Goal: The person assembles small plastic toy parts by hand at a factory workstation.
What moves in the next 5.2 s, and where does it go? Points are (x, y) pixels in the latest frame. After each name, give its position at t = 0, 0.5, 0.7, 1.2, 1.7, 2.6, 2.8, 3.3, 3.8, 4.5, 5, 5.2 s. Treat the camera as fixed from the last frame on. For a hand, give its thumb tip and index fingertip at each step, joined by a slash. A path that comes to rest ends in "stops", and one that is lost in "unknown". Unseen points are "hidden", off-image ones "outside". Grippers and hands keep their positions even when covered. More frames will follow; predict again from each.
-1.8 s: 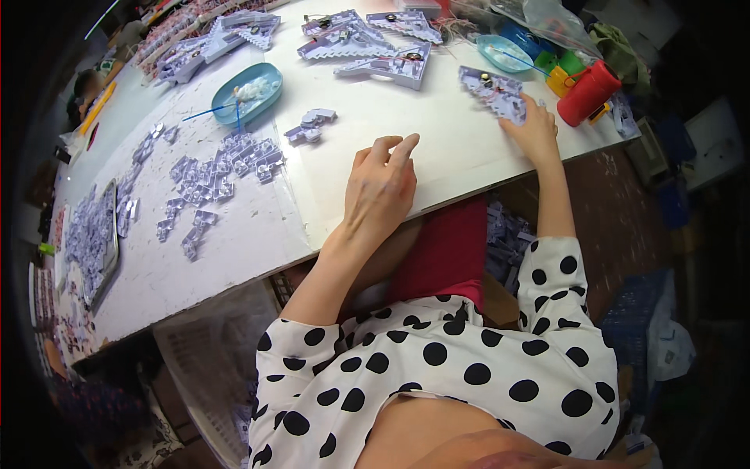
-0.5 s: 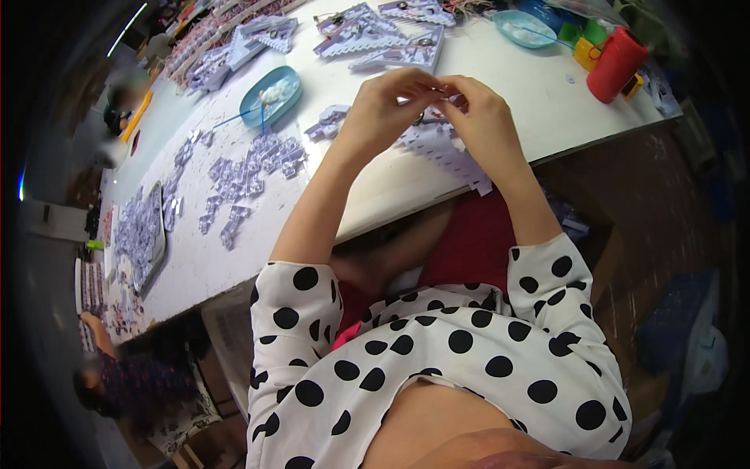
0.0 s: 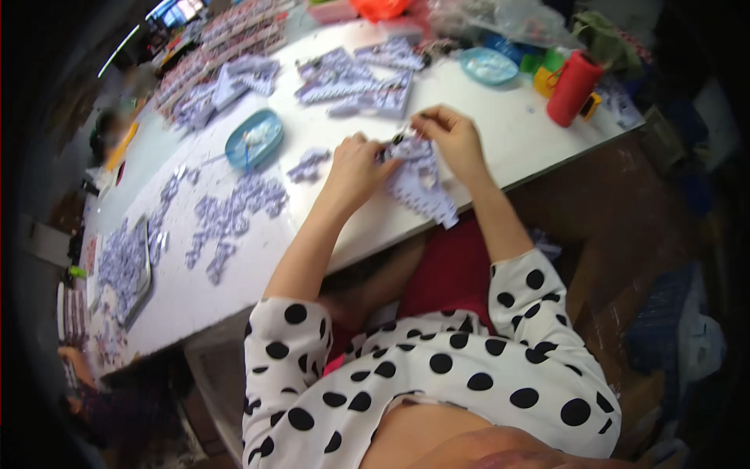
triangular lavender toy shell with wiring: (418, 178) (393, 179) (393, 179) (393, 179) (393, 179) (393, 179) (376, 188) (409, 175) (377, 195) (358, 163) stops
small grey wired motor: (368, 149) (346, 153) (348, 154) (345, 179) (344, 203) (340, 201) (348, 168) (379, 103) (304, 200) (307, 213) (312, 216) (315, 215)
small lavender gearbox base: hidden hidden hidden hidden hidden (261, 216) (263, 216) (301, 208) (293, 230) (308, 226) stops
left hand: (396, 163)/(383, 150) (347, 159)/(351, 134) (347, 156)/(345, 141) (345, 188)/(343, 170) (338, 213)/(334, 190) (275, 219)/(259, 203) (281, 220)/(265, 203) (297, 222)/(288, 193) (295, 241)/(278, 213) (323, 240)/(301, 218) (318, 234)/(301, 219) (293, 193)/(283, 180)
right hand: (416, 120)/(412, 120) (403, 148)/(404, 123) (368, 150)/(361, 133) (353, 185)/(347, 165) (367, 206)/(351, 188) (363, 211)/(351, 199) (370, 179)/(360, 166) (390, 104)/(385, 93) (319, 192)/(296, 178) (325, 210)/(318, 202) (329, 210)/(322, 205) (332, 212)/(329, 206)

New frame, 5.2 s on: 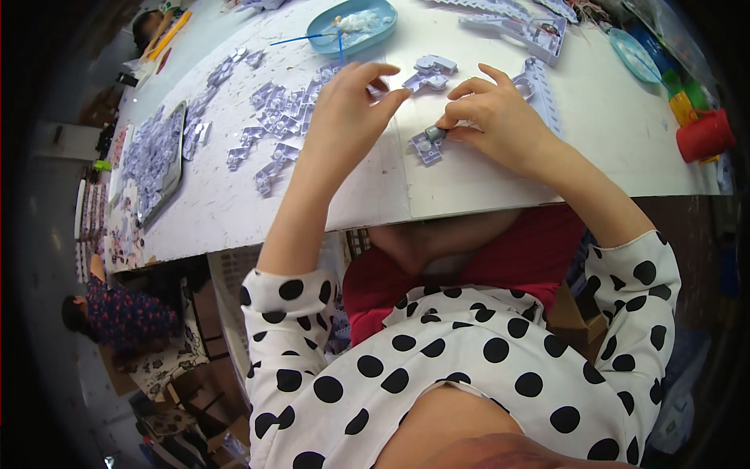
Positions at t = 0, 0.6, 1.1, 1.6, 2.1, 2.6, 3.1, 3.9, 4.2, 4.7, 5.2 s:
triangular lavender toy shell with wiring: (533, 96) (533, 96) (533, 96) (533, 96) (533, 96) (533, 96) (533, 96) (533, 96) (533, 96) (554, 136) (559, 140)
small grey wired motor: (435, 134) (435, 133) (435, 133) (429, 132) (420, 126) (415, 129) (433, 133) (498, 74) (549, 91) hidden hidden
small lavender gearbox base: (425, 147) (425, 147) (425, 147) (412, 149) (402, 145) (399, 143) (415, 147) (481, 78) (535, 93) (537, 136) hidden
small lavender gearbox cover: (424, 82) (405, 63) (408, 100) (407, 122) (408, 124) (400, 122) (414, 129) (479, 65) (533, 83) (536, 129) hidden
left hand: (406, 97)/(393, 77) (397, 79)/(408, 81) (399, 119)/(378, 68) (398, 168)/(391, 136) (389, 164)/(384, 135) (386, 160)/(381, 134) (402, 163)/(401, 138) (482, 96)/(473, 66) (532, 104)/(533, 79) (494, 121)/(535, 121) (493, 108)/(491, 76)
right hand: (452, 135)/(449, 127) (431, 86)/(439, 72) (427, 103)/(410, 79) (442, 125)/(423, 96) (441, 117)/(438, 112) (423, 110)/(418, 104) (426, 110)/(422, 107) (499, 85)/(496, 63) (541, 101)/(543, 79) (535, 178)/(560, 157) (538, 178)/(551, 168)

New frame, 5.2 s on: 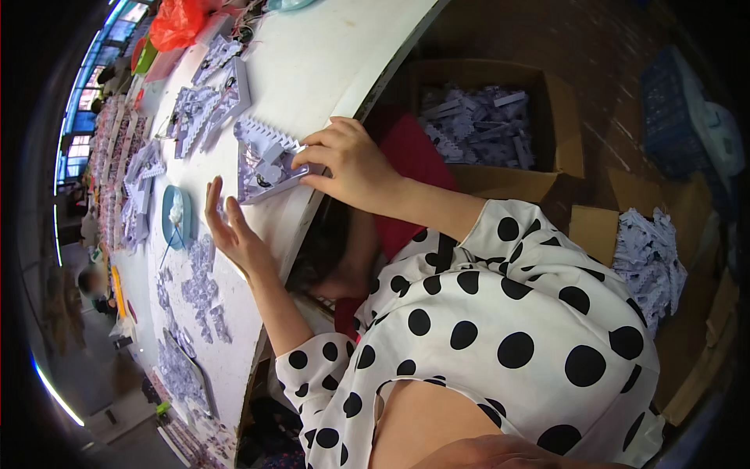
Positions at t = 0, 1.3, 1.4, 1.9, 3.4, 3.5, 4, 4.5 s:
triangular lavender toy shell with wiring: (227, 103) (227, 103) (227, 103) (227, 103) (256, 106) (257, 102) (315, 91) (304, 96)
left hand: (231, 198)/(219, 179) (261, 198)/(229, 180) (260, 203)/(225, 185) (274, 201)/(233, 180) (281, 180)/(248, 158) (279, 180)/(246, 160) (273, 185)/(245, 166) (289, 138)/(284, 132)
right hand: (306, 180)/(303, 165) (447, 116)/(453, 114) (448, 127)/(455, 126) (444, 80)/(455, 69) (262, 110)/(240, 94) (266, 102)/(248, 87) (333, 58)/(319, 63) (335, 119)/(306, 71)

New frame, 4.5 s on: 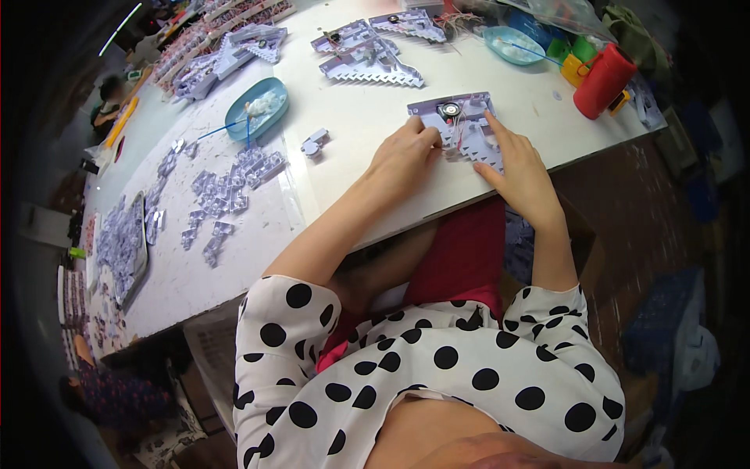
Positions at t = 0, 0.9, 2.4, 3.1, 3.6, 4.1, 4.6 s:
triangular lavender toy shell with wiring: (465, 129) (441, 139) (428, 149) stops
left hand: (434, 150)/(433, 140) (404, 140)/(406, 129) (372, 164)/(375, 142) (374, 163)/(374, 141) (377, 159)/(377, 134) (378, 166)/(376, 139) (383, 162)/(378, 133)
right hand: (477, 170)/(490, 117) (432, 174)/(433, 129) (385, 318)/(407, 307) (440, 402)/(480, 405) (384, 424)/(421, 430) (468, 455)/(482, 432) (473, 451)/(481, 431)

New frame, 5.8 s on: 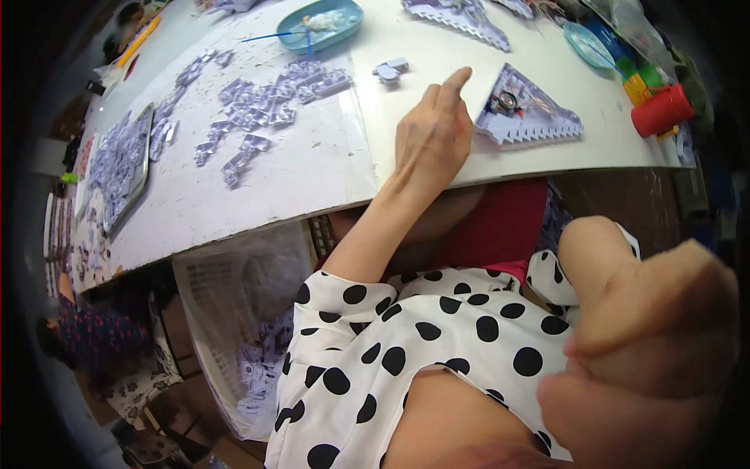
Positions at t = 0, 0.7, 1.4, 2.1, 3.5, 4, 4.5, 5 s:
triangular lavender toy shell with wiring: (523, 111) (517, 113) (520, 109) (515, 105) (512, 111) (494, 97) stops
small grey wired motor: hidden hidden hidden hidden hidden (476, 66) (448, 85) (435, 103)
left hand: (456, 105)/(461, 69) (465, 110)/(468, 93) (481, 104)/(483, 90) (472, 100)/(478, 88) (494, 96)/(500, 71) (481, 77)/(471, 63) (430, 79)/(429, 78) (422, 100)/(422, 97)
right hand: (498, 381)/(501, 394) (543, 105)/(549, 86) (504, 126)/(509, 123) (497, 120)/(504, 111) (519, 84)/(512, 83) (524, 91)/(524, 80) (457, 103)/(459, 75) (445, 116)/(443, 98)

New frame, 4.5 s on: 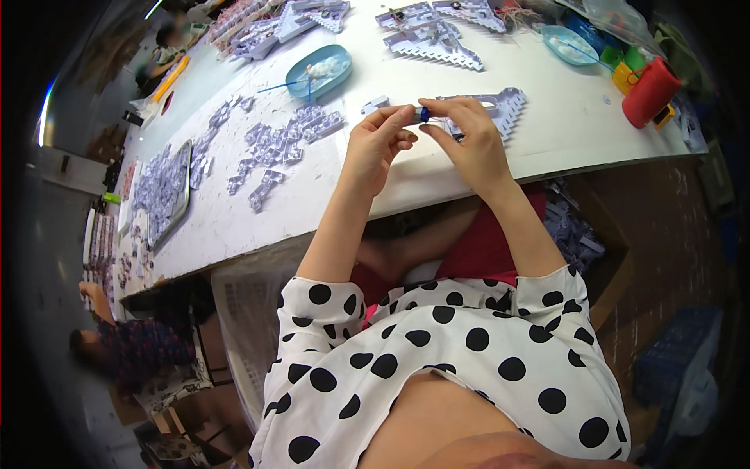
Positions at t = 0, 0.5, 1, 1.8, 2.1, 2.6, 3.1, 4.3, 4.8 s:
small grey wired motor: (420, 114) (412, 131) (411, 143) (422, 158) (421, 157) (415, 152) (410, 165) stops
small lavender gearbox base: (327, 125) (327, 125) (327, 125) (327, 125) (325, 123) (347, 140) (400, 172) stops
left hand: (404, 111)/(408, 109) (401, 130)/(405, 127) (401, 137)/(405, 139) (321, 138)/(313, 124) (333, 135)/(330, 115) (360, 144)/(348, 125) (410, 189)/(404, 151) (413, 191)/(408, 156) (307, 106)/(316, 84)
right hand: (427, 128)/(424, 103) (419, 141)/(416, 125) (421, 150)/(410, 131) (438, 166)/(428, 157) (439, 164)/(429, 156) (434, 157)/(425, 149) (425, 166)/(420, 159) (429, 169)/(428, 163) (425, 170)/(428, 168)

